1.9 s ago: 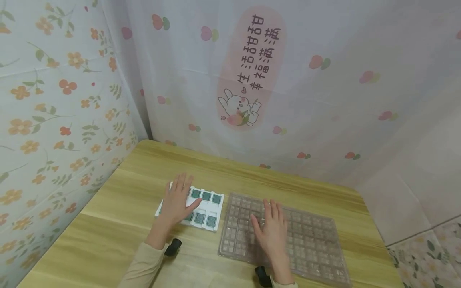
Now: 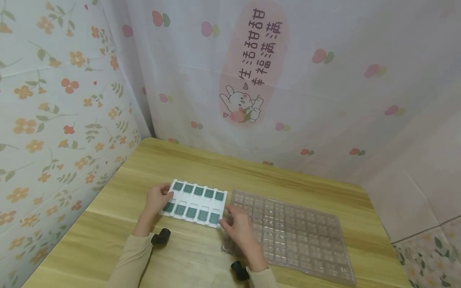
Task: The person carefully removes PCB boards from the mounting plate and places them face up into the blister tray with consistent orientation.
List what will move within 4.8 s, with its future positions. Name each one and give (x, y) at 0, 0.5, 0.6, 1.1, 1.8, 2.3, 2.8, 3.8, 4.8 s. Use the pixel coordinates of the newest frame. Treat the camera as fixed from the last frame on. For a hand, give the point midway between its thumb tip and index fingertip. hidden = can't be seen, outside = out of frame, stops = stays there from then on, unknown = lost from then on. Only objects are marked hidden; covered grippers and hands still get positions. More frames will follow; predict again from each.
small green square PCB: (214, 218) (214, 218) (214, 218) (214, 218) (215, 217) (215, 217) (215, 217) (216, 216) (228, 209)

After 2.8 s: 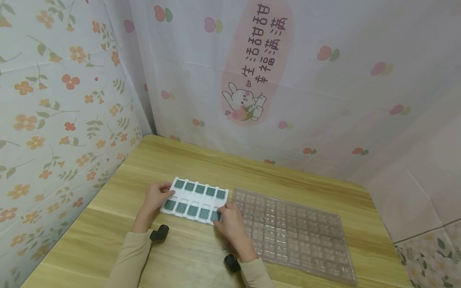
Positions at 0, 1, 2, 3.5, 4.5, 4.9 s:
small green square PCB: (216, 216) (218, 215) (230, 208) (241, 193) stops
right hand: (219, 217) (220, 216) (232, 210) (244, 195) stops

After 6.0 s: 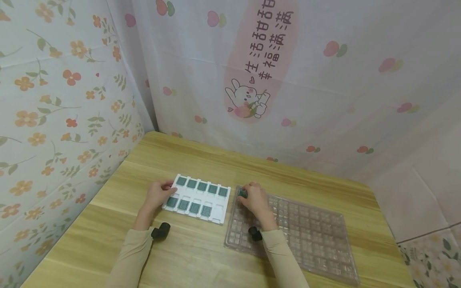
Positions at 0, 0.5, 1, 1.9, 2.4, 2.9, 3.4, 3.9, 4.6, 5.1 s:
small green square PCB: (206, 210) (206, 210) (206, 210) (206, 210) (206, 210) (206, 210) (206, 210) (206, 210) (211, 206) (220, 203)
right hand: (242, 194) (238, 197) (229, 201) (212, 209) (209, 211) (209, 213) (209, 212) (209, 213) (214, 208) (224, 205)

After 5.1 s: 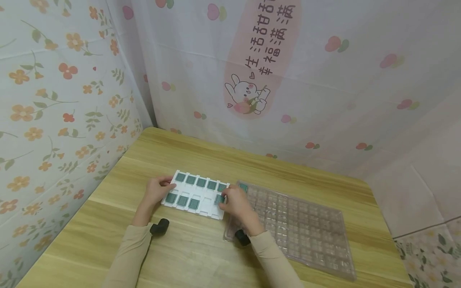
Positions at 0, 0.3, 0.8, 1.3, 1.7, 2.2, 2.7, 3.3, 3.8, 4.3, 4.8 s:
small green square PCB: (220, 199) (227, 197) (237, 194) (247, 191) (251, 191) stops
right hand: (223, 202) (230, 200) (240, 197) (250, 196) (255, 194) stops

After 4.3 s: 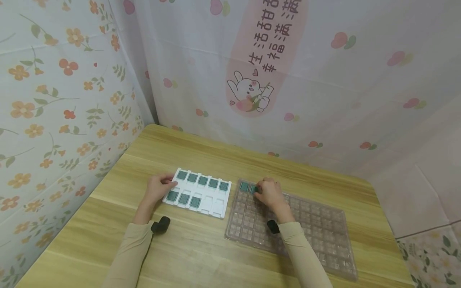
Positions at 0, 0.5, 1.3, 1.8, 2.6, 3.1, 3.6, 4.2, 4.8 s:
right hand: (258, 193) (255, 193) (247, 194) (240, 195) (228, 199) (221, 199) (212, 201) (206, 202) (202, 202)

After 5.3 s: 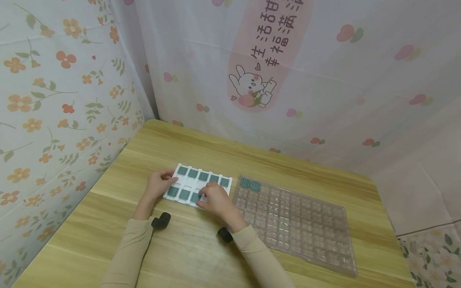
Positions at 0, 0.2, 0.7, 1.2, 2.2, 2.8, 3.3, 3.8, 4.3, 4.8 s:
small green square PCB: (196, 198) (196, 198) (196, 198) (197, 198) (200, 195) (209, 192) (221, 189) (226, 187) (234, 186) (240, 187)
right hand: (200, 200) (199, 199) (199, 199) (199, 199) (202, 197) (212, 194) (223, 191) (229, 190) (236, 189) (242, 190)

